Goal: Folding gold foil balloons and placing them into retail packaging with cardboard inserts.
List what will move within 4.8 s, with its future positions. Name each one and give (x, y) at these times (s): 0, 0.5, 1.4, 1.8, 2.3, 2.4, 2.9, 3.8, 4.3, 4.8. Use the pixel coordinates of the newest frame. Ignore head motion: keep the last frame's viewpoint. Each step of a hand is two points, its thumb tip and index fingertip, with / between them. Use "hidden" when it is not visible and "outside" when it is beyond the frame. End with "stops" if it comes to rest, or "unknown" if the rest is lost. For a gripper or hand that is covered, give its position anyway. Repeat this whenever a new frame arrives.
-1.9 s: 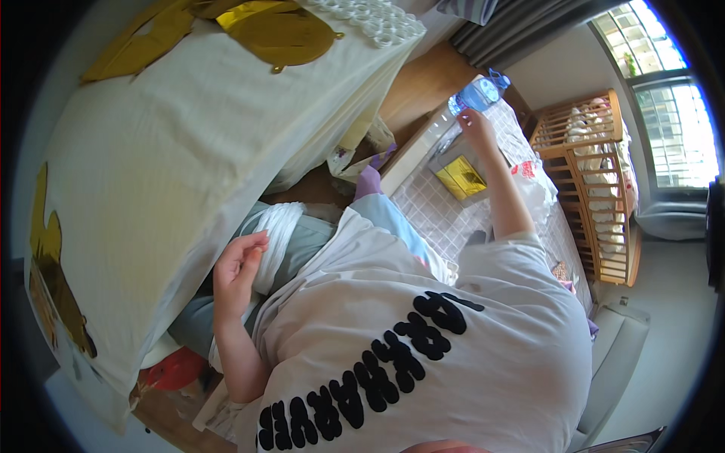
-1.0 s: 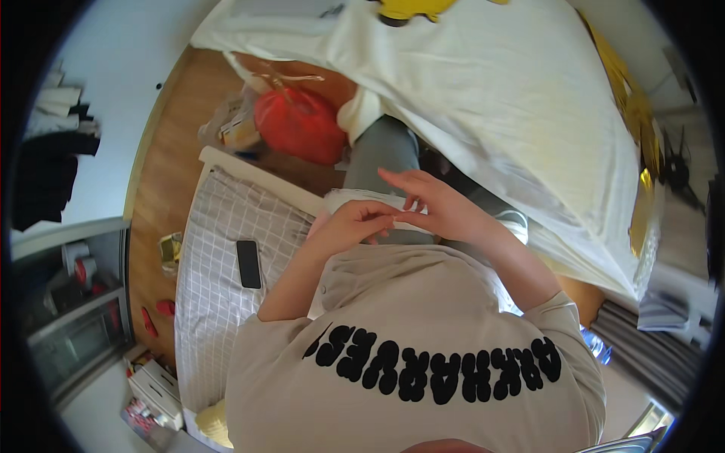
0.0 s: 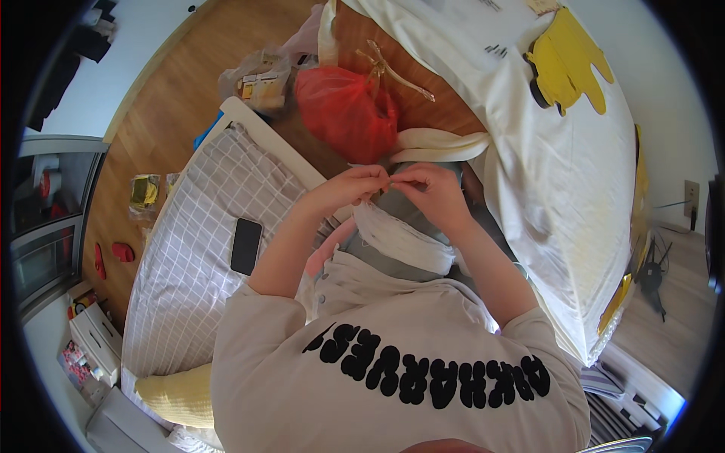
left hand: (384, 178)/(386, 187) (376, 120)/(364, 123) (369, 135)/(360, 142) (367, 138)/(362, 144) (345, 133)/(345, 135) (344, 131)/(345, 128) outside (630, 250)/(630, 232) (618, 225)/(632, 205) (619, 218)/(623, 201)
right hand: (399, 187)/(394, 173) (397, 121)/(396, 114) (397, 148)/(391, 126) (377, 121)/(375, 109) (413, 192)/(403, 173) (452, 239)/(442, 224) (627, 235)/(630, 229) (631, 213)/(634, 216) (636, 211)/(634, 212) (635, 217)/(635, 215)

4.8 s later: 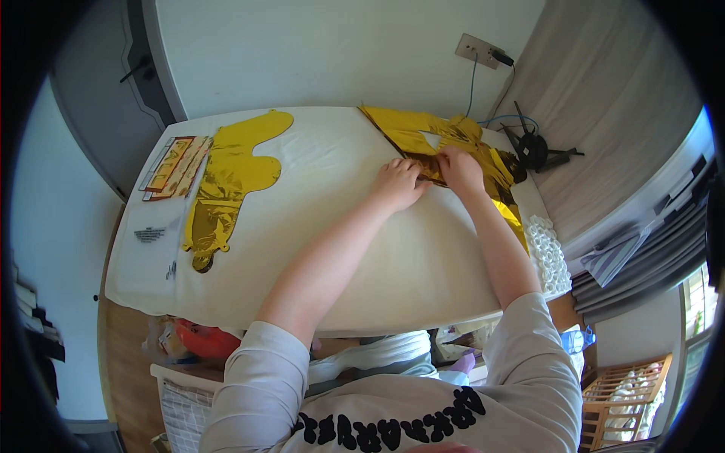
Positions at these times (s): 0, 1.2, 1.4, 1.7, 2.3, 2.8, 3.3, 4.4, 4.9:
gold foil letter A balloon: (425, 136) (467, 80) (475, 54) (503, 49) (493, 231) (504, 329) (342, 238) (317, 224) (317, 224)
left hand: (428, 185)/(419, 168) (427, 189)/(422, 174) (425, 188)/(420, 174) (427, 189)/(422, 172) (411, 189)/(419, 140) (404, 371)/(403, 359) (293, 221)/(291, 226) (193, 253)/(182, 238) (213, 251)/(203, 240)
right hand: (444, 158)/(445, 156) (496, 33)/(498, 35) (519, 21)/(521, 22) (543, 21)/(546, 21) (561, 280)/(567, 265) (539, 270)/(531, 232) (342, 222)/(340, 190) (211, 266)/(212, 255) (210, 225)/(216, 221)

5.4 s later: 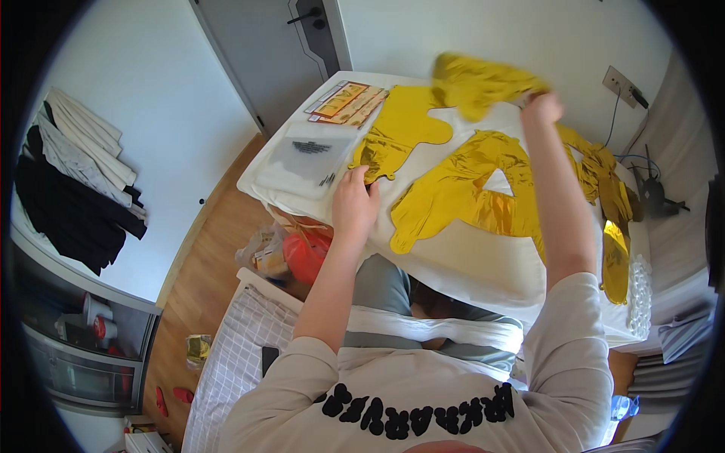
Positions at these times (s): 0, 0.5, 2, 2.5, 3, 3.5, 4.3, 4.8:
gold foil letter F balloon: (481, 85) (554, 151) (514, 195) (515, 189) stops
gold foil letter T balloon: (616, 221) (616, 221) (616, 221) (616, 221) (616, 221) (616, 221) (633, 239) (635, 242)
left hand: (382, 181)/(371, 167) (387, 180)/(375, 163) (386, 180)/(374, 166) (384, 179)/(372, 166) (380, 177)/(369, 163) (582, 240)/(594, 221) (614, 274)/(615, 268) (614, 261)/(612, 260)
right hand: (554, 82)/(548, 80) (536, 199)/(526, 192) (505, 265)/(511, 236) (504, 295)/(507, 274) (542, 292)/(546, 270) (611, 288)/(613, 280) (625, 276)/(621, 277) (617, 299)/(622, 295)

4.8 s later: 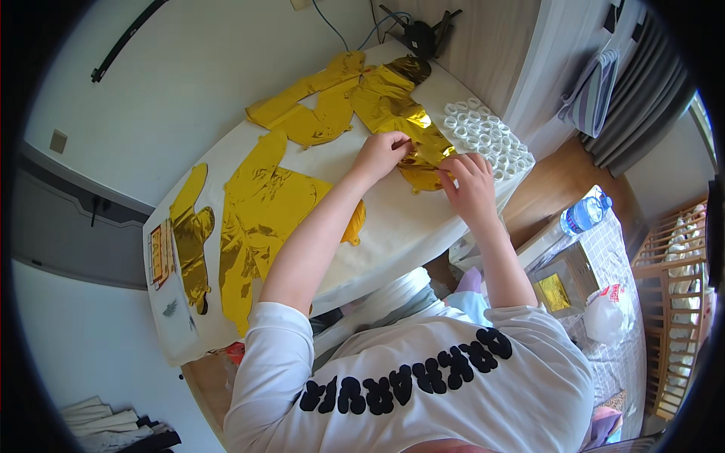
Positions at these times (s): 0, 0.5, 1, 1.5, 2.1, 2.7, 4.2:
gold foil letter T balloon: (402, 116) (397, 116) (396, 114) (400, 111) (396, 114) (397, 112) (366, 24)
left hand: (410, 145)/(410, 143) (413, 145)/(409, 145) (414, 150)/(415, 131) (418, 152)/(412, 126) (412, 142)/(408, 137) (421, 157)/(417, 142) (421, 163)/(432, 138)
right hand: (438, 176)/(439, 168) (432, 167)/(433, 161) (431, 149)/(440, 148) (427, 131)/(433, 117) (446, 140)/(446, 135) (443, 140)/(449, 142) outside

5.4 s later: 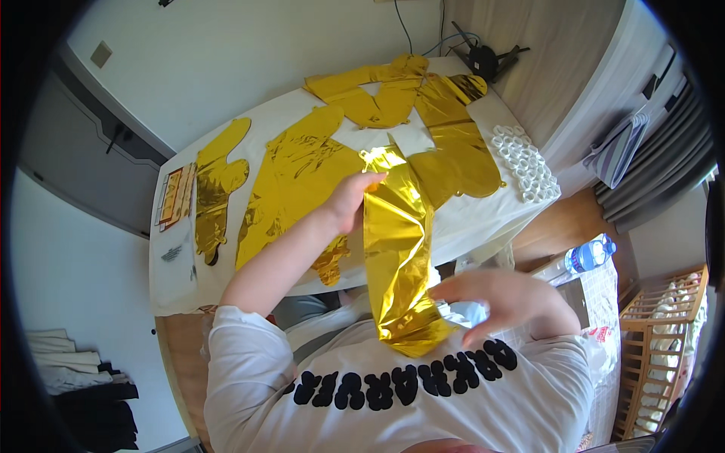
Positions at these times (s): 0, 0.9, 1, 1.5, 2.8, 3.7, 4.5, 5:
gold foil letter T balloon: (399, 243) (340, 239) (332, 237) (317, 232) (322, 181) (319, 181) (314, 187) (314, 187)
left hand: (384, 171)/(399, 177) (291, 269)/(289, 261) (285, 267)/(283, 260) (268, 260)/(269, 251) (277, 156)/(278, 155) (272, 151)/(273, 150) (314, 173)/(305, 147) (309, 166)/(301, 140)
right hand: (460, 325)/(440, 297) (420, 169)/(413, 163) (414, 166)/(409, 162) (409, 151)/(402, 150) (345, 99)/(350, 99) (341, 99)/(344, 94) (354, 196)/(343, 183) (358, 198)/(347, 185)

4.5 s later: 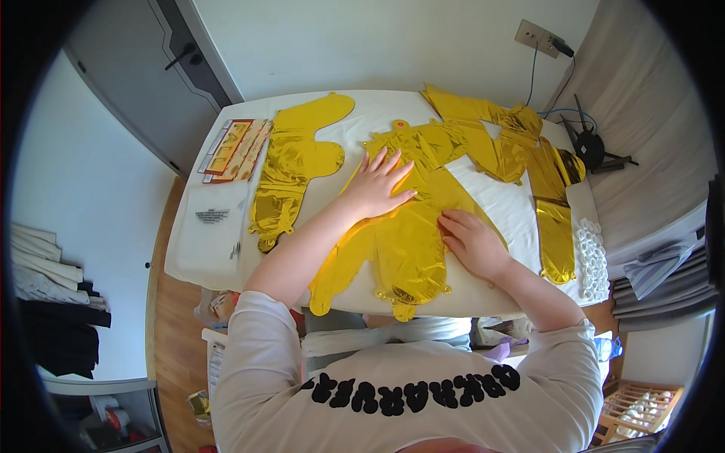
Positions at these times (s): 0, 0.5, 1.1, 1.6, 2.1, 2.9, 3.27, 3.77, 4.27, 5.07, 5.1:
left hand: (410, 193)/(407, 160) (410, 185)/(407, 152) (363, 156)/(372, 137) (368, 159)/(373, 142) (375, 165)/(368, 142) (404, 196)/(402, 164) (408, 193)/(404, 161) (407, 190)/(402, 157) (402, 191)/(401, 156) (408, 214)/(412, 171) (409, 215)/(412, 171)
right hand: (450, 238)/(444, 220) (453, 242)/(446, 224) (452, 214)/(446, 201) (442, 224)/(438, 207) (439, 225)/(434, 207) (438, 228)/(434, 201) (443, 222)/(440, 188) (449, 216)/(440, 185) unknown

